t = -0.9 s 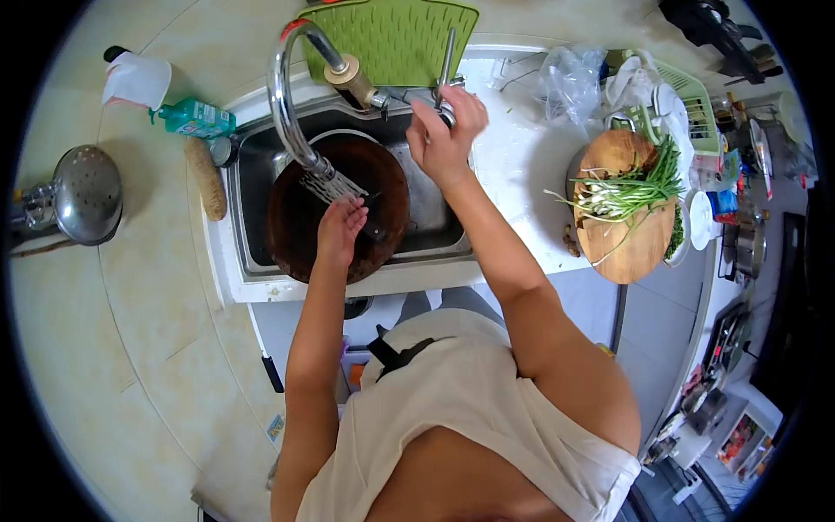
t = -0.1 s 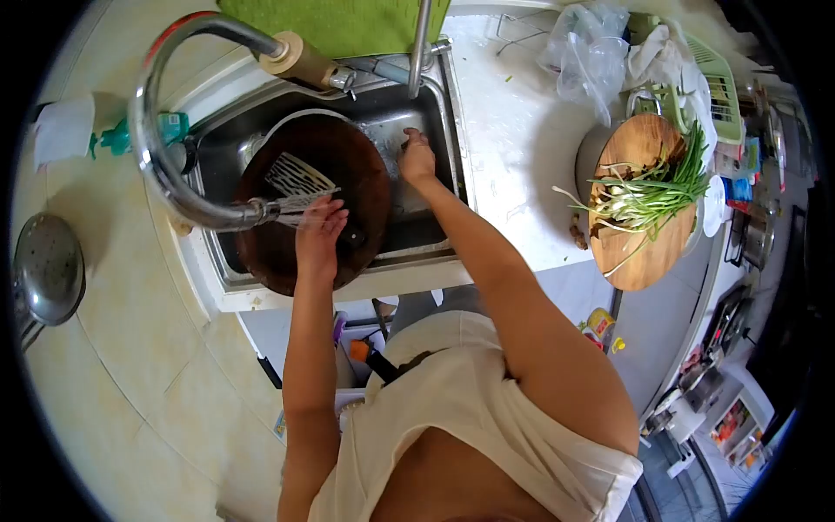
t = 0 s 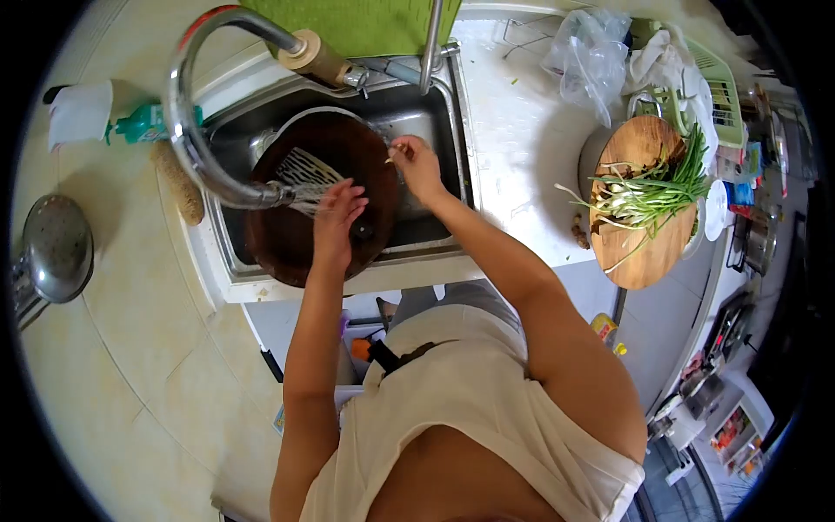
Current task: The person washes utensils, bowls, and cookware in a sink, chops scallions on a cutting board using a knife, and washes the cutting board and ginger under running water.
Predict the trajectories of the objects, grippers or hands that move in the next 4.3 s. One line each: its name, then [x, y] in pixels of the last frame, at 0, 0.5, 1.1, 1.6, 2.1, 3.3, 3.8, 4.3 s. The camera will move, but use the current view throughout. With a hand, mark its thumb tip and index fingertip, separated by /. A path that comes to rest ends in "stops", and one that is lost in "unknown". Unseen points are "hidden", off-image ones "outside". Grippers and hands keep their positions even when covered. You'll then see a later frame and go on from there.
piece of ginger: [579, 234] [579, 234] [579, 234] [579, 234] [554, 235] [324, 200] [331, 199] [287, 242]
left hand: [345, 191]/[349, 182] [310, 203]/[315, 207] [325, 200]/[337, 204] [332, 172]/[331, 188] [368, 195]/[377, 194] [321, 205]/[331, 196] [334, 202]/[337, 195] [294, 242]/[296, 237]
right hand: [394, 152]/[397, 145] [320, 190]/[321, 192] [333, 192]/[337, 199] [538, 226]/[542, 218] [554, 239]/[551, 236] [486, 168]/[486, 166] [448, 203]/[448, 192] [299, 188]/[297, 194]

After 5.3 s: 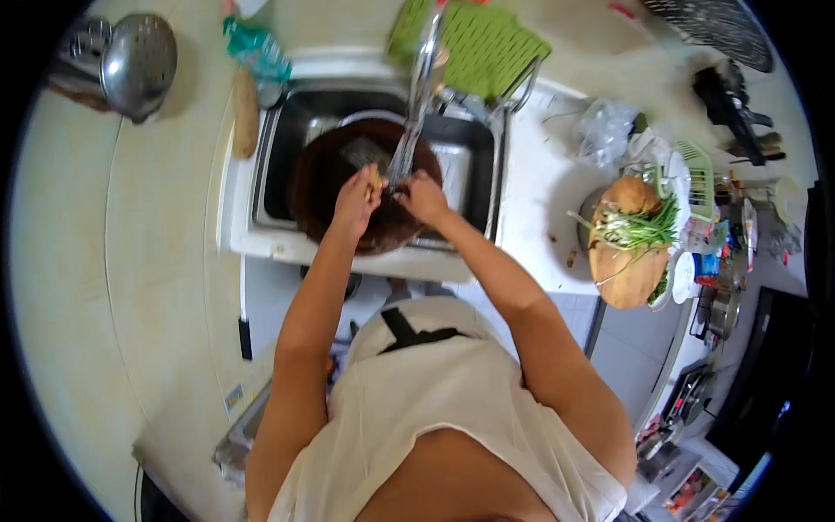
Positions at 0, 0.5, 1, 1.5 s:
piece of ginger: [373, 183] [404, 171] [388, 177] [394, 174]
left hand: [365, 168]/[378, 167] [400, 150]/[407, 148] [379, 164]/[385, 158] [381, 161]/[392, 159]
right hand: [403, 194]/[406, 183] outside outside outside

